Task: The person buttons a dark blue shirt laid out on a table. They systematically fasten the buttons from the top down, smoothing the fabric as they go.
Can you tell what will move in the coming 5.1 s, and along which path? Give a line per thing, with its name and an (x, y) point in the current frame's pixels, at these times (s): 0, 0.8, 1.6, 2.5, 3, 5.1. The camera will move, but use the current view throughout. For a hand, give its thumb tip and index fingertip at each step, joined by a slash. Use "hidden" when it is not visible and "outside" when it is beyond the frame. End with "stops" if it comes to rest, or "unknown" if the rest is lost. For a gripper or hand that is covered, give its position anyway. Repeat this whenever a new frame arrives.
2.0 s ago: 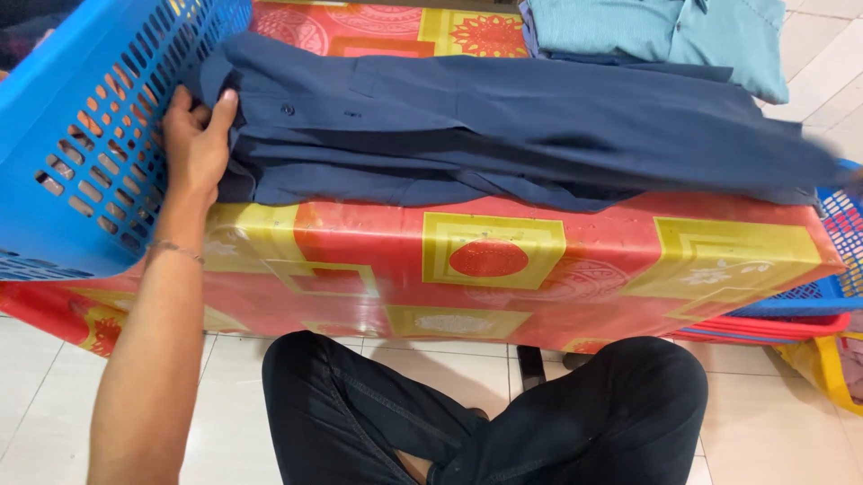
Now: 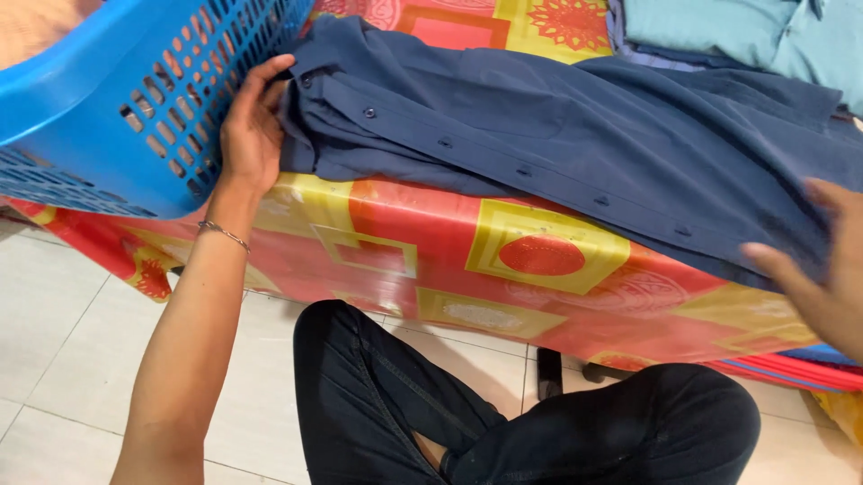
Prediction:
dark blue button-up shirt: (566, 145) (564, 143) (587, 133) (635, 136) (619, 137) (600, 142)
left hand: (257, 84)/(287, 60) (314, 103)/(318, 90) (332, 112)/(334, 97) (451, 134)/(451, 123) (451, 131)/(454, 128) (370, 105)/(370, 100)
right hand: (757, 249)/(811, 187) (633, 212)/(631, 173) (712, 160)/(710, 169) (734, 232)/(699, 168) (847, 184)/(832, 189) (745, 247)/(745, 218)

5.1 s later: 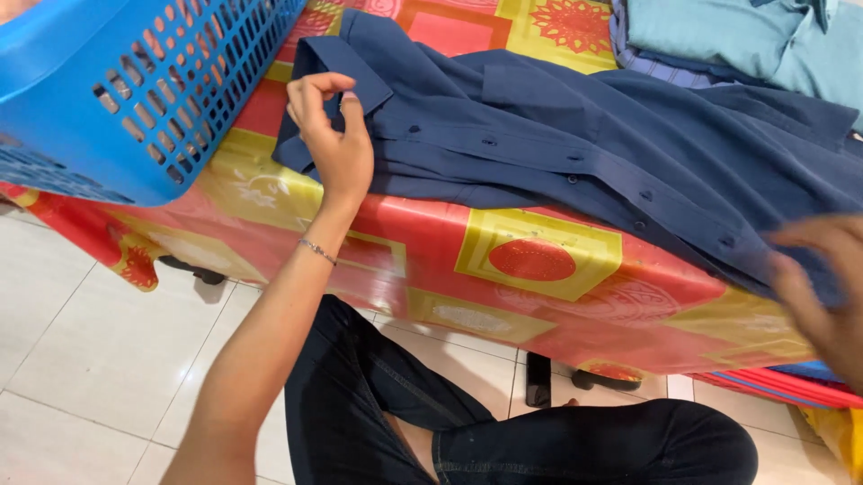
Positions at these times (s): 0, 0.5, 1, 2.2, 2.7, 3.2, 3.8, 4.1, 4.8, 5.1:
dark blue button-up shirt: (593, 148) (596, 142) (588, 134) (612, 138) stops
left hand: (357, 99)/(357, 95) (291, 113)/(284, 100) (396, 115)/(403, 118) (494, 108)/(505, 83) (491, 136)/(506, 122) (511, 141)/(508, 131) (530, 121)/(526, 117) (528, 108)/(528, 96) (536, 104)/(538, 87) (540, 103)/(544, 75)
right hand: (738, 264)/(740, 234) (481, 164)/(479, 134) (513, 141)/(506, 129) (524, 147)/(515, 124) (526, 124)/(522, 118) (540, 104)/(551, 86) (527, 136)/(531, 86) (530, 127)/(536, 93) (530, 124)/(528, 108) (529, 124)/(527, 116)

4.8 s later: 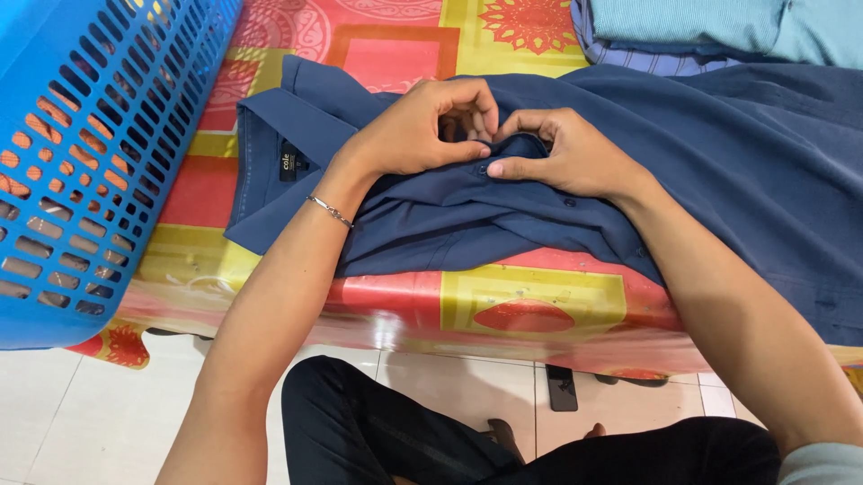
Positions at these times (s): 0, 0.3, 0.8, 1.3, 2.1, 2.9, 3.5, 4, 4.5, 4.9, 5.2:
left hand: (491, 150)/(489, 132) (495, 150)/(492, 120) (481, 159)/(491, 131) (481, 158)/(486, 136) (478, 172)/(479, 134) (488, 176)/(467, 167) (486, 166)/(448, 144) (482, 173)/(467, 143) (481, 178)/(470, 164) (410, 64)/(393, 76) (403, 85)/(371, 84)
right hand: (489, 171)/(484, 151) (488, 171)/(485, 159) (489, 168)/(484, 160) (491, 172)/(490, 166) (492, 165)/(489, 142) (494, 153)/(487, 154) (501, 136)/(493, 147) (489, 171)/(482, 150) (482, 174)/(481, 167) (489, 145)/(496, 145) (520, 107)/(525, 105)

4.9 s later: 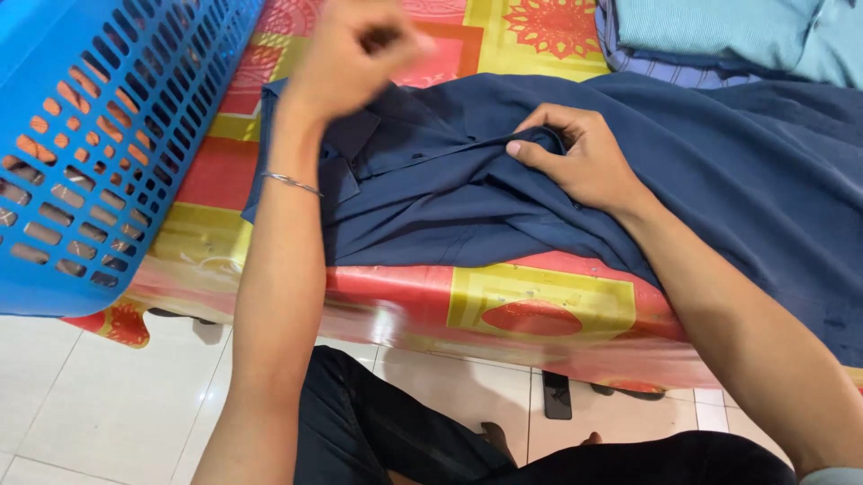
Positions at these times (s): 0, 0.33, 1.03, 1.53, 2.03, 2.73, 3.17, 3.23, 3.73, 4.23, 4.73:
dark blue button-up shirt: (600, 179) (606, 171) (622, 167) (640, 167) (629, 167) (631, 165) (632, 166) (633, 166) (632, 166) (631, 162) (627, 158)
left hand: (437, 57)/(420, 68) (426, 79)/(395, 76) (516, 140)/(520, 120) (524, 132)/(521, 119) (527, 122)/(520, 118) (523, 124)/(519, 126) (521, 130)/(521, 130) (521, 129)/(521, 129) (516, 136)/(519, 133) (514, 138)/(516, 129) (510, 148)/(517, 136)
right hand: (509, 143)/(516, 144) (542, 107)/(547, 106) (528, 132)/(523, 120) (532, 122)/(524, 118) (533, 127)/(525, 116) (533, 132)/(527, 121) (531, 138)/(527, 124) (530, 138)/(526, 126) (531, 138)/(526, 131) (525, 147)/(532, 146) (515, 146)/(538, 161)

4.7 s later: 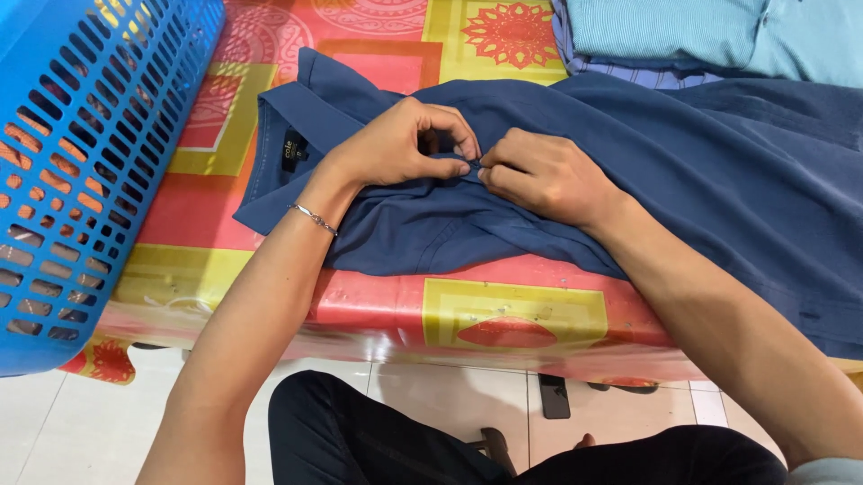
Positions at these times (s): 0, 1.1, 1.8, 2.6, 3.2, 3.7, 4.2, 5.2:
dark blue button-up shirt: (583, 175) (579, 175) (579, 176) (582, 175) (584, 176) (576, 174) (575, 176) (622, 186)
left hand: (469, 170)/(475, 159) (468, 176)/(475, 163) (473, 160)/(469, 156) (466, 150)/(462, 162) (469, 158)/(469, 165) (477, 162)/(481, 149) (478, 142)/(477, 153) (393, 70)/(392, 77)
right hand: (471, 172)/(496, 184) (468, 177)/(484, 170) (486, 161)/(500, 159) (483, 158)/(495, 158) (483, 155)/(499, 156) (487, 154)/(506, 156) (491, 151)/(499, 151) (575, 134)/(550, 100)

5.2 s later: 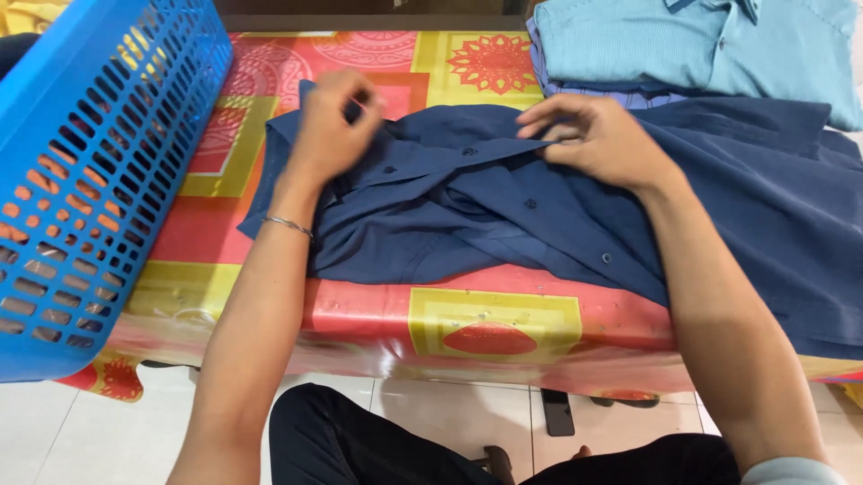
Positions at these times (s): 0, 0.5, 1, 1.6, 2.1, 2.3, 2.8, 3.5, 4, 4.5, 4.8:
dark blue button-up shirt: (587, 199) (591, 204) (581, 193) (560, 192) (601, 198) (617, 200) (631, 203) (604, 199) (587, 198) (556, 187) (562, 193)
left hand: (378, 101)/(377, 107) (380, 165)/(370, 108) (361, 117)/(357, 83) (414, 142)/(414, 130) (414, 148)/(417, 136) (408, 188)/(416, 170) (416, 215)/(416, 193) (395, 146)/(393, 150) (308, 98)/(288, 45) (342, 123)/(316, 80) (313, 97)/(268, 62)
right hand: (543, 153)/(518, 124) (572, 205)/(559, 215) (537, 157)/(517, 151) (541, 142)/(536, 137) (521, 138)/(520, 139) (522, 137)/(521, 137) (527, 153)/(520, 152) (504, 166)/(498, 160) (483, 153)/(480, 157) (456, 198)/(446, 174) (454, 194)/(452, 181)

